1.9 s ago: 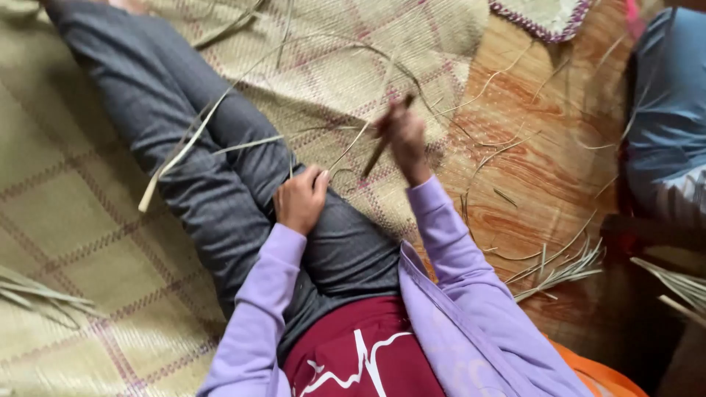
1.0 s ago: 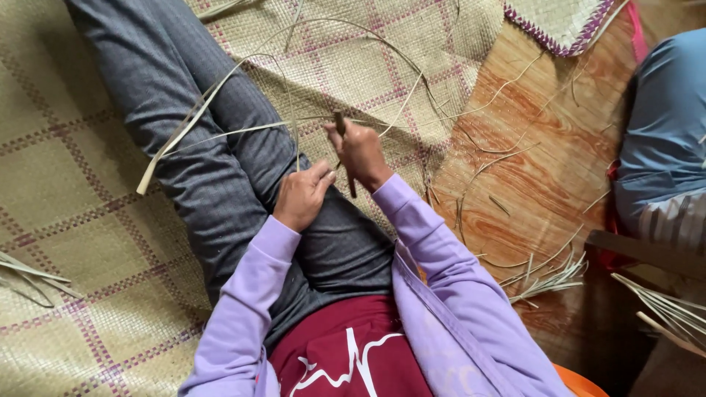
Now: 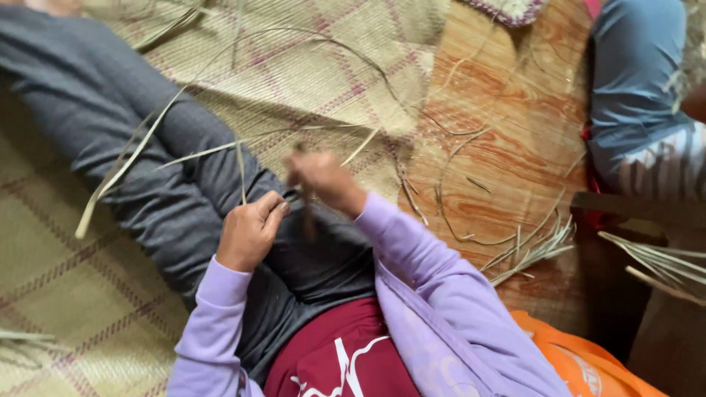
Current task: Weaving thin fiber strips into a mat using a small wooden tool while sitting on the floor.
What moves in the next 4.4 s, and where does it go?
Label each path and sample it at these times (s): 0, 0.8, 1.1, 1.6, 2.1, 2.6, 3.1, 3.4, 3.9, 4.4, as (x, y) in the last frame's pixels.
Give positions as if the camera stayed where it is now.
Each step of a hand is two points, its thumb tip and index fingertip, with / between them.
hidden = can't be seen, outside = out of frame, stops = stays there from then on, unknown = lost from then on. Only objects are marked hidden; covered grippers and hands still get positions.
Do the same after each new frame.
small wooden stick tool: (304, 193) (366, 127) (368, 118) (326, 164) (407, 114) (341, 185) (331, 160) (341, 104) (389, 61) (329, 158)
long split fiber strip: (240, 171) (203, 162) (139, 200) (150, 198) (153, 228) (164, 232) (165, 226) (156, 196) (144, 237) (150, 233)
left hand: (283, 208)/(281, 216) (242, 267)/(245, 262) (34, 297)/(51, 257) (306, 173)/(301, 168) (300, 177)/(295, 184) (312, 162)/(312, 168) (319, 161)/(316, 168) (321, 175)/(318, 181) (285, 200)/(284, 204) (289, 180)/(288, 186)
right hand: (296, 162)/(295, 177) (356, 97)/(362, 108) (358, 86)/(359, 104) (305, 135)/(314, 153) (396, 87)/(401, 92) (318, 157)/(321, 165) (319, 129)/(315, 130) (334, 68)/(326, 66) (387, 17)/(373, 23) (308, 131)/(313, 140)

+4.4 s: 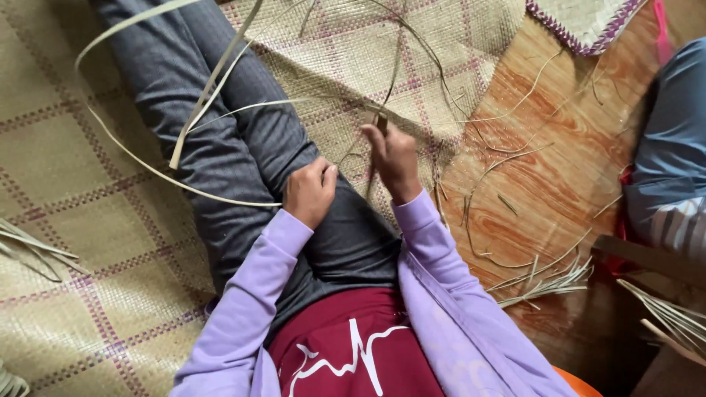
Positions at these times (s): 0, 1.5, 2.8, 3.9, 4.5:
small wooden stick tool: (376, 157) (401, 136) (406, 148) (382, 179) (394, 145)
long split fiber strip: (199, 192) (185, 205) (158, 179) (216, 203) (218, 197)
left hand: (333, 170)/(330, 176) (313, 210)/(310, 218) (249, 187)/(250, 185) (359, 167)/(359, 176) (366, 180)/(359, 188)
right hand: (364, 127)/(365, 136) (389, 119)/(397, 139) (396, 131)/(400, 149) (365, 165)/(366, 169) (393, 121)/(387, 117)

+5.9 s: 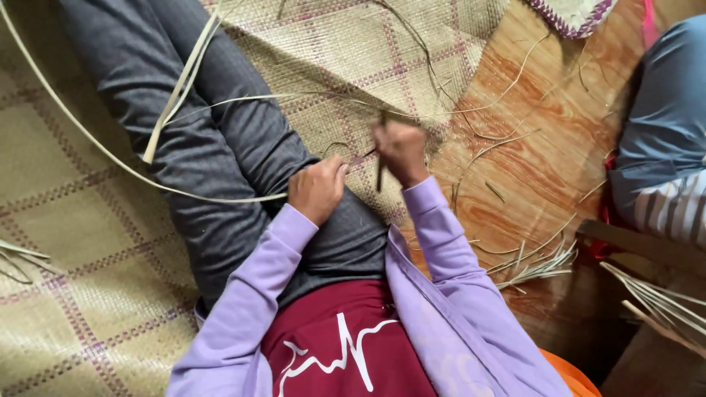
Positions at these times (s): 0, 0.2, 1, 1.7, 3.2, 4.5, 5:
small wooden stick tool: (381, 150) (398, 141) (407, 133) (379, 178) (452, 140) (407, 176) (524, 186)
long split fiber strip: (188, 195) (191, 199) (176, 219) (205, 192) (204, 186) (195, 161) (203, 162)
left hand: (347, 167)/(339, 174) (339, 170)/(331, 176) (310, 212)/(309, 218) (345, 182)/(339, 181) (281, 167)/(286, 166) (300, 121)/(292, 122) (301, 122)/(292, 125)
right hand: (369, 127)/(386, 144) (385, 117)/(392, 135) (399, 106)/(411, 130) (385, 152)/(369, 160) (464, 111)/(458, 107) (420, 138)/(415, 171) (563, 153)/(542, 182)

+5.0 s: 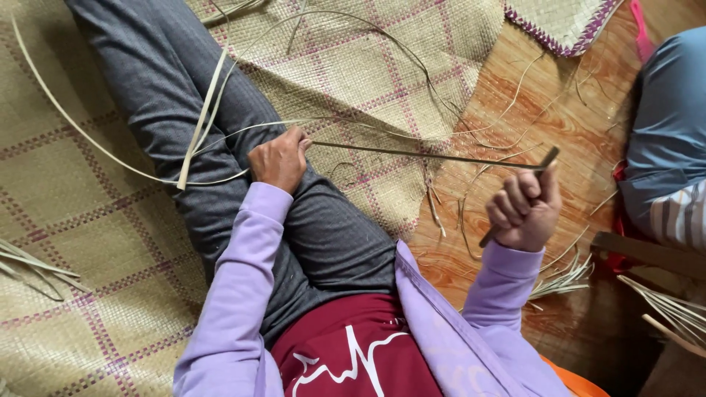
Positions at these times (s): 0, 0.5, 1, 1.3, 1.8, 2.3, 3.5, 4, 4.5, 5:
small wooden stick tool: (521, 196) (508, 195) (368, 158) (362, 153) (379, 131) (394, 148) (442, 126) (369, 181) (481, 146) (484, 141)
long split fiber strip: (215, 182) (211, 175) (213, 167) (220, 168) (220, 182) (223, 179) (184, 208) (214, 175) (245, 127) (228, 123)
left hand: (306, 143)/(298, 146) (302, 143)/(293, 146) (320, 157)/(312, 156) (325, 163)/(317, 164) (321, 185)/(314, 185) (317, 178)/(311, 179) (264, 214)/(267, 213) (345, 193)/(337, 194) (312, 167)/(304, 168) (254, 156)/(242, 160)
right hand: (557, 164)/(538, 192) (541, 168)/(528, 178) (357, 135)/(355, 135) (357, 126)/(352, 123) (377, 111)/(374, 107) (398, 115)/(385, 132) (440, 104)/(447, 126) (368, 159)/(375, 182) (506, 135)/(499, 120) (499, 126)/(488, 132)

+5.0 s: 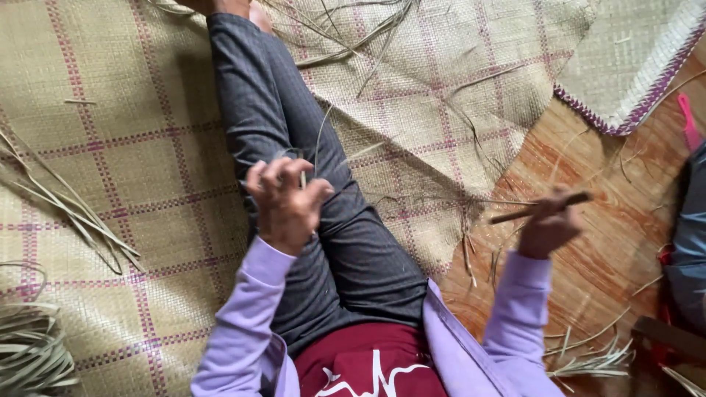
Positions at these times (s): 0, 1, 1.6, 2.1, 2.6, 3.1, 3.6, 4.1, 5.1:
small wooden stick tool: (541, 207) (410, 202) (409, 197) (407, 186) (430, 196) (397, 208) (416, 184) (424, 192) (460, 238)
long split fiber strip: (314, 160) (407, 149) (421, 148) (346, 187) (262, 135) (293, 155) (298, 152) (265, 155) (349, 123)
left hand: (332, 187)/(323, 188) (405, 195)/(391, 194) (379, 205)/(374, 208) (322, 217)/(329, 229) (237, 172)/(245, 142) (384, 218)/(378, 215) (331, 242)/(337, 240) unknown
right hand: (556, 194)/(545, 199) (419, 172)/(414, 185) (410, 172)/(410, 188) (403, 163)/(411, 167) (428, 170)/(433, 192) (381, 183)/(394, 207) (415, 157)/(420, 183) (420, 164)/(425, 192) (455, 208)/(460, 238)

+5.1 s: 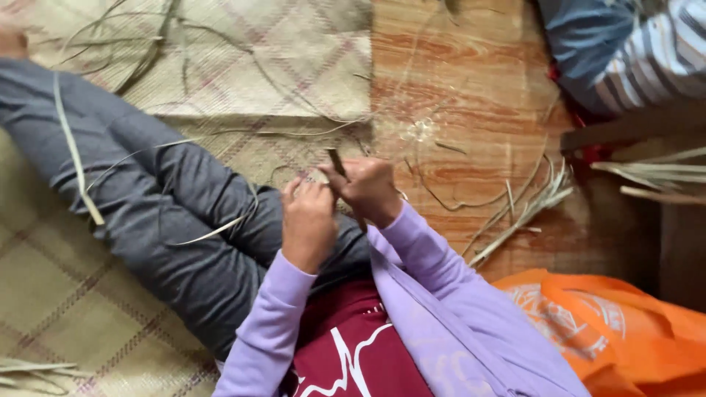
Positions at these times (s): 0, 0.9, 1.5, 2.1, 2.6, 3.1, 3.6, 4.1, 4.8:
small wooden stick tool: (346, 187) (360, 166) (304, 187) (389, 144) (344, 182) (458, 78) (432, 116) (363, 146) (377, 141)
long split fiber strip: (165, 146) (165, 242) (185, 244) (176, 198) (196, 238) (193, 175) (238, 169) (184, 168) (222, 152)
left hand: (336, 202)/(329, 201) (274, 231)/(280, 240) (294, 189)/(295, 195) (239, 212)/(240, 216) (318, 196)/(318, 197) (235, 182)/(232, 190) (231, 171)/(231, 180) (297, 165)/(301, 161) (249, 177)/(247, 176)
right hand: (324, 164)/(348, 187) (349, 145)/(344, 153) (299, 173)/(304, 192) (386, 113)/(388, 133) (322, 204)/(341, 197) (446, 70)/(450, 73) (421, 100)/(414, 104) (349, 141)/(343, 136) (353, 126)/(367, 114)

